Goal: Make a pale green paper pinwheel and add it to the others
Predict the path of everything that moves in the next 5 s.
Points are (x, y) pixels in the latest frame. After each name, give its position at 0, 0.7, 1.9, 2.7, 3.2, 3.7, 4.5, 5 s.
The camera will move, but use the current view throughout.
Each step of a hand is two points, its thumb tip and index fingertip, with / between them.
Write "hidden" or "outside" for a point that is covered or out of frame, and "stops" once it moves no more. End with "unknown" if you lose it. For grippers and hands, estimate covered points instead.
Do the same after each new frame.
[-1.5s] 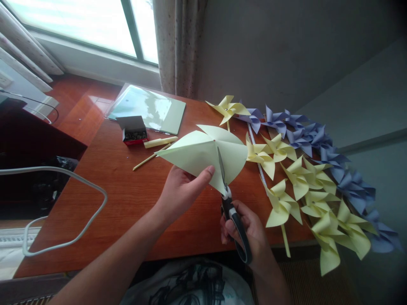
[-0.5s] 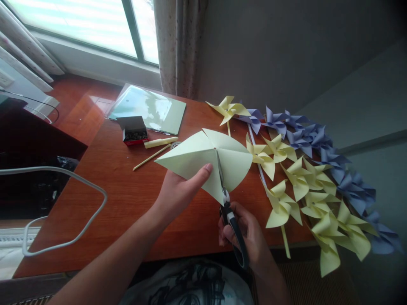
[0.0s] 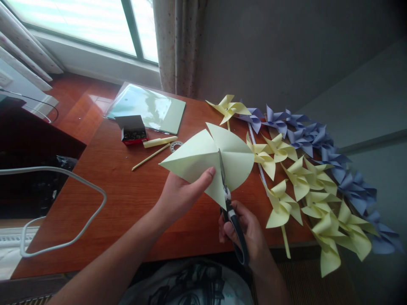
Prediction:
pale green paper square: (212, 158) (211, 157) (190, 152) (227, 180) (226, 176) (224, 181) (240, 160) (235, 156)
black and white scissors: (227, 197) (226, 196) (239, 202) (296, 169) (304, 176) (284, 168) (307, 176) (297, 173)
left hand: (216, 167)/(215, 165) (217, 166)/(215, 170) (198, 155)/(194, 151) (219, 189)/(222, 186) (215, 168)/(214, 171) (215, 168)/(213, 169) (222, 182)/(229, 176) (235, 193)/(235, 185)
right hand: (223, 223)/(224, 219) (219, 224)/(222, 218) (241, 237)/(236, 226) (281, 191)/(270, 188) (268, 190)/(273, 190) (261, 188)/(262, 183) (264, 181)/(268, 177) (257, 177)/(262, 177)

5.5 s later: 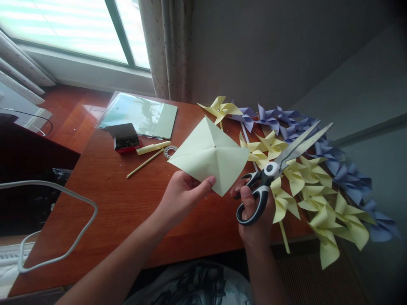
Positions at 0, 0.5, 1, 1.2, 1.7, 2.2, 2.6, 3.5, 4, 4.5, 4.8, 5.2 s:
pale green paper square: (211, 155) (183, 140) (191, 143) (192, 143) (194, 146) (194, 147) (195, 147) (193, 145) (193, 144) (193, 144) (193, 143) (196, 151)
black and white scissors: (271, 169) (229, 203) (222, 201) (220, 201) (221, 201) (221, 201) (221, 201) (220, 198) (219, 198) (220, 198) (220, 198) (219, 202)
left hand: (220, 179)/(214, 189) (195, 161)/(194, 169) (203, 166)/(202, 175) (204, 167)/(203, 175) (208, 169)/(206, 178) (207, 169)/(205, 180) (208, 169)/(206, 177) (206, 168)/(204, 178) (206, 168)/(204, 176) (206, 167)/(205, 177) (205, 168)/(204, 176) (196, 161)/(198, 160)
right hand: (244, 188)/(245, 188) (231, 235)/(228, 223) (227, 233)/(221, 222) (226, 235)/(220, 223) (225, 233)/(220, 221) (226, 235)/(220, 221) (224, 232)/(220, 221) (221, 228)/(221, 223) (220, 228)/(222, 224) (221, 228)/(224, 225) (221, 227)/(226, 227) (218, 233)/(225, 228)

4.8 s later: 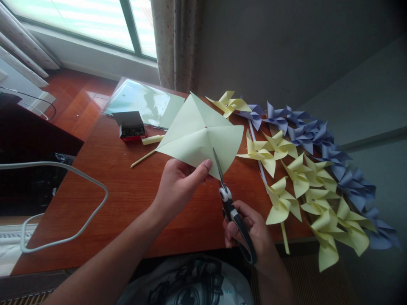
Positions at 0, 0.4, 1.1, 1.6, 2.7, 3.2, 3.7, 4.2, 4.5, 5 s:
pale green paper square: (203, 136) (206, 144) (206, 143) (208, 146) (208, 145) (207, 144) (209, 144) (158, 122) (168, 128) (178, 131)
black and white scissors: (225, 194) (224, 198) (225, 196) (227, 194) (228, 193) (227, 191) (226, 192) (229, 188) (230, 173) (232, 165)
left hand: (214, 162)/(212, 170) (205, 154)/(206, 153) (212, 163)/(211, 159) (218, 167)/(214, 162) (218, 167)/(213, 164) (218, 165)/(213, 163) (219, 168)/(213, 161) (178, 139)/(172, 139) (185, 142)/(181, 140) (193, 147)/(191, 146)
right hand: (226, 223)/(229, 223) (223, 229)/(228, 224) (225, 229)/(224, 220) (228, 223)/(224, 216) (224, 217)/(222, 217) (222, 220)/(223, 218) (224, 225)/(222, 216) (231, 223)/(227, 212) (236, 198)/(237, 189) (236, 184)/(242, 177)

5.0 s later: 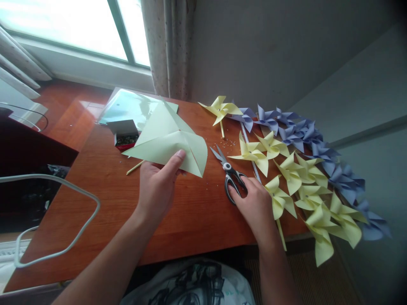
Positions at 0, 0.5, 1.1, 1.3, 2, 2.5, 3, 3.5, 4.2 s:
pale green paper square: (170, 138) (171, 139) (171, 140) (170, 140) (171, 140) (172, 140) (192, 149) (217, 170) (210, 177)
black and white scissors: (226, 167) (223, 164) (218, 159) (218, 158) stops
left hand: (186, 152)/(183, 151) (187, 152)/(185, 151) (186, 153)/(184, 152) (186, 153)/(184, 150) (187, 153)/(184, 150) (186, 153)/(184, 151) (203, 165)/(201, 153) (219, 192)/(220, 175) unknown
right hand: (231, 186)/(237, 179) (228, 182)/(234, 176) (224, 177)/(229, 173) (224, 178)/(229, 173) (224, 177)/(229, 172) (225, 177)/(229, 169) (230, 177)/(210, 178) (243, 172)/(237, 167) (233, 178)/(231, 173)

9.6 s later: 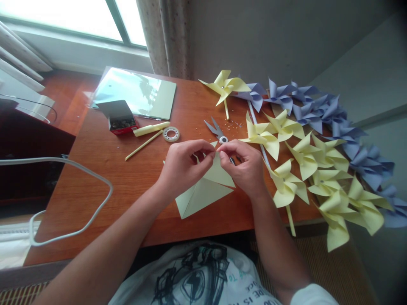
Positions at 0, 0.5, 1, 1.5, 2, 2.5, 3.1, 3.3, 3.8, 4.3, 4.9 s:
pale green paper square: (205, 184) (205, 183) (206, 182) (206, 180) (206, 182) (208, 182) (211, 181) stops
right hand: (222, 153)/(217, 155) (219, 152)/(217, 155) (218, 153)/(215, 156) (219, 152)/(216, 150) (218, 152)/(215, 153) (218, 153)/(213, 152) (221, 153)/(214, 148) (220, 154)/(213, 148) (221, 155)/(212, 147) (222, 150)/(219, 151) (221, 152)/(220, 153)

